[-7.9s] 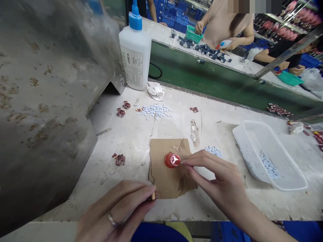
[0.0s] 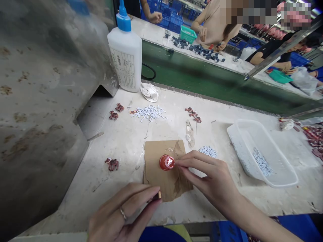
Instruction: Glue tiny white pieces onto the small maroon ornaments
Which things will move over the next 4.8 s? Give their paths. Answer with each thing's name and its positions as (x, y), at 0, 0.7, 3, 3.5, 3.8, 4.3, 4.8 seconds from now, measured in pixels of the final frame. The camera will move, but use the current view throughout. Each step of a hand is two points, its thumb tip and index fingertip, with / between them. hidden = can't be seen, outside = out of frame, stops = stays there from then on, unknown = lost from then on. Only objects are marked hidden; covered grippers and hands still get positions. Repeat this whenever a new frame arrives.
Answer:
small maroon ornament: (157, 196) (163, 193) (183, 111) stops
small maroon ornament: hidden hidden hidden hidden hidden (145, 194) (159, 191)
tiny white piece: (174, 163) (169, 190) hidden hidden hidden hidden hidden
tiny white piece: hidden hidden hidden (200, 163) (195, 160) (173, 163) (176, 177)
left hand: (162, 206)/(154, 185) (160, 196)/(166, 188) unknown
right hand: (183, 166)/(175, 168) (175, 194)/(171, 197) (209, 165)/(203, 166) (207, 167)/(202, 167) (199, 162)/(197, 165) (182, 166)/(174, 166) (181, 179)/(180, 184)

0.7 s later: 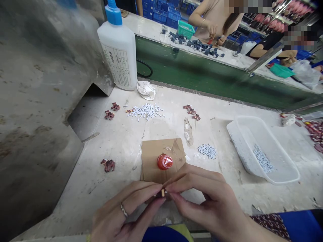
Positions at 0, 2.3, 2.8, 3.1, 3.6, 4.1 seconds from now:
small maroon ornament: (162, 193) (181, 109) stops
small maroon ornament: hidden hidden hidden hidden (141, 196) (155, 193)
tiny white piece: hidden hidden (198, 162) (193, 159) (171, 163) (172, 178)
right hand: (171, 195)/(167, 199) (208, 163)/(202, 165) (205, 165)/(200, 166) (198, 161)/(196, 164) (180, 165)/(171, 166) (178, 180)/(176, 185)

